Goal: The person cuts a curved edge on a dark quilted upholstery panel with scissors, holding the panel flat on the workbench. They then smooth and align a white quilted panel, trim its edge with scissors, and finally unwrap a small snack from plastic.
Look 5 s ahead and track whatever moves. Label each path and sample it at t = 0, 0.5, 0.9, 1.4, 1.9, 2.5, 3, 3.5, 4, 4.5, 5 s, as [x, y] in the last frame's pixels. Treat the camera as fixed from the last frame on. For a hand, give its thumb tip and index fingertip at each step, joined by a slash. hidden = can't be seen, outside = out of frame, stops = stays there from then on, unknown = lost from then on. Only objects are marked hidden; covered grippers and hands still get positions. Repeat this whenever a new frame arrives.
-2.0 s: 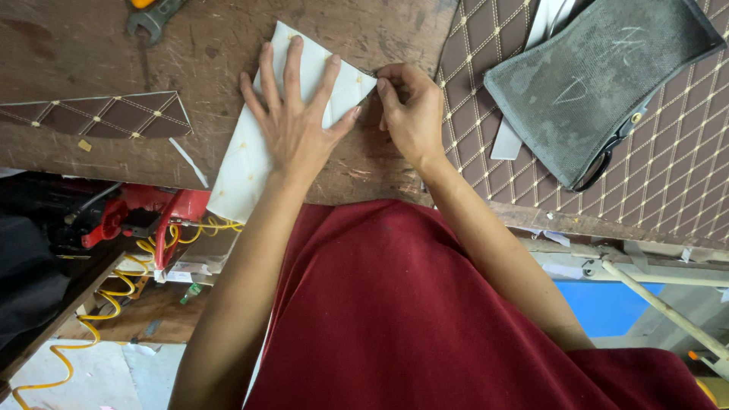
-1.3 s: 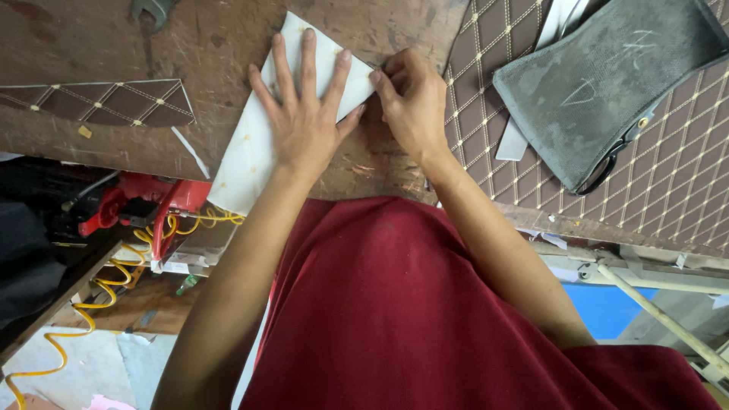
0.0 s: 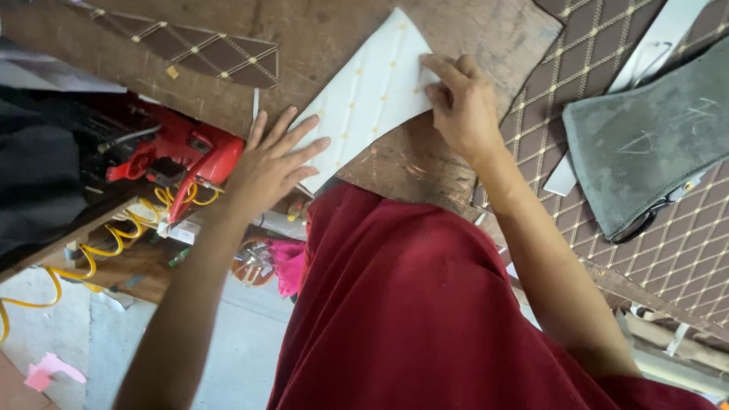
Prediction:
left hand: [318, 173]/[329, 141] [312, 170]/[284, 165] [314, 172]/[320, 171] [315, 170]/[315, 171] [376, 128]/[398, 91] [398, 122]/[428, 97] [391, 124]/[418, 96] [394, 123]/[424, 95] [398, 130]/[426, 94] [398, 122]/[423, 79] [401, 115]/[418, 75]
right hand: [435, 88]/[425, 58] [419, 104]/[431, 53] [427, 101]/[437, 51] [424, 100]/[435, 48] [417, 96]/[424, 48] [498, 134]/[512, 108] [596, 229]/[619, 226] [593, 235]/[617, 232] [629, 240]/[667, 229] [426, 90]/[454, 61] [447, 87]/[453, 85]

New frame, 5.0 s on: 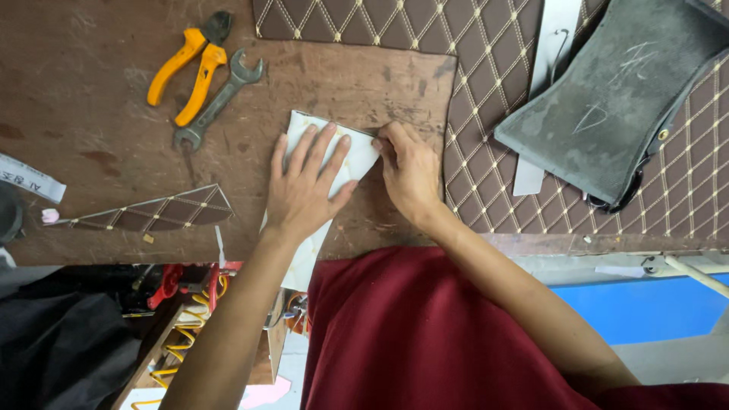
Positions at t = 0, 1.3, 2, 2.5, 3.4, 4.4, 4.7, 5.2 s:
black-handled scissors: [653, 148] [653, 148] [653, 148] [653, 148] [653, 148] [656, 150] [652, 163] [630, 224]
left hand: [352, 180]/[350, 142] [359, 190]/[369, 151] [354, 186]/[366, 150] [355, 185]/[367, 152] [364, 186]/[374, 152] stops
right hand: [380, 142]/[384, 138] [603, 194]/[629, 180] [534, 166]/[531, 147] [398, 179]/[398, 137] [631, 195]/[645, 176] [605, 192]/[635, 180] [625, 205]/[647, 198] [645, 227]/[629, 218]

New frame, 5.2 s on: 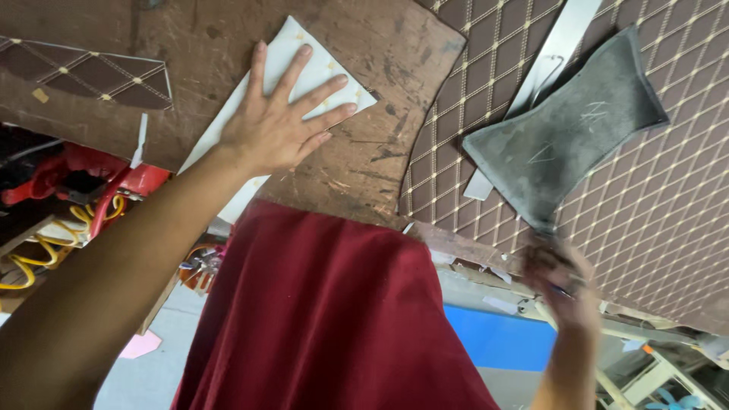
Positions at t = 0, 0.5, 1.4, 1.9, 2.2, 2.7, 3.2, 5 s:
black-handled scissors: [551, 245] [421, 150] [422, 143] [419, 138] [409, 131] [411, 129] [398, 116] [443, 174]
left hand: [330, 140]/[355, 106] [337, 139]/[359, 103] [335, 138]/[355, 94] [337, 137]/[354, 95] [338, 140]/[355, 96] [337, 140]/[356, 94] [331, 126]/[340, 79] [232, 199]/[290, 148]
right hand: [550, 259]/[540, 249] [477, 216]/[453, 191] [472, 206]/[453, 180] [457, 201]/[449, 178] [449, 190]/[440, 167] [450, 188]/[442, 165] [440, 183]/[435, 162] [323, 127]/[350, 88]

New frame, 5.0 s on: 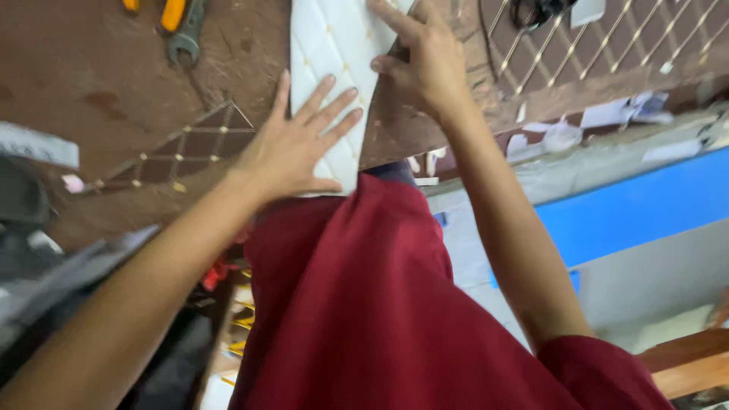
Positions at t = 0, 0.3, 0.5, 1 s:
white quilted panel: [333, 80] [332, 96] [328, 88] [334, 54]
left hand: [341, 185]/[360, 105] [338, 190]/[357, 110] [335, 188]/[355, 108] [347, 148]/[359, 76]
right hand: [376, 65]/[378, 4] [400, 74]/[416, 66] [377, 156]/[389, 149] [352, 157]/[366, 142]

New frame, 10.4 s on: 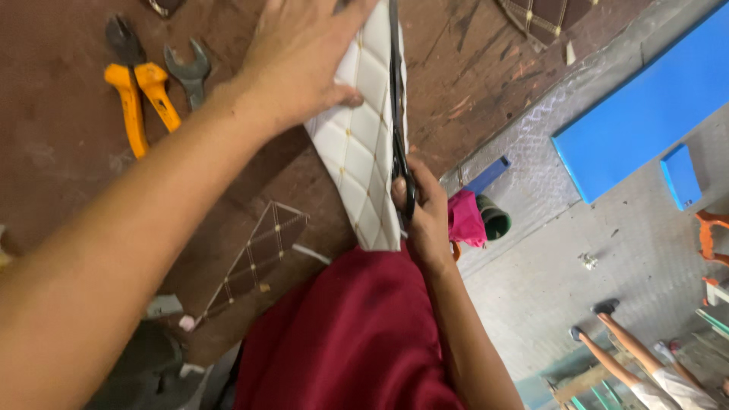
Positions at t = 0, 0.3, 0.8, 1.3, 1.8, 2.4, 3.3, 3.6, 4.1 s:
white quilted panel: hidden [357, 101] [359, 102] [356, 105] [348, 104] [338, 101] [324, 118] [332, 115] [335, 111]
black-handled scissors: [398, 120] [397, 109] [397, 106] [465, 124] [473, 173] [602, 165] outside outside outside
right hand: [395, 182]/[392, 161] [393, 182]/[392, 160] [393, 171]/[393, 150] [440, 201]/[435, 187] [447, 231]/[450, 210] [539, 188]/[524, 180] outside outside outside

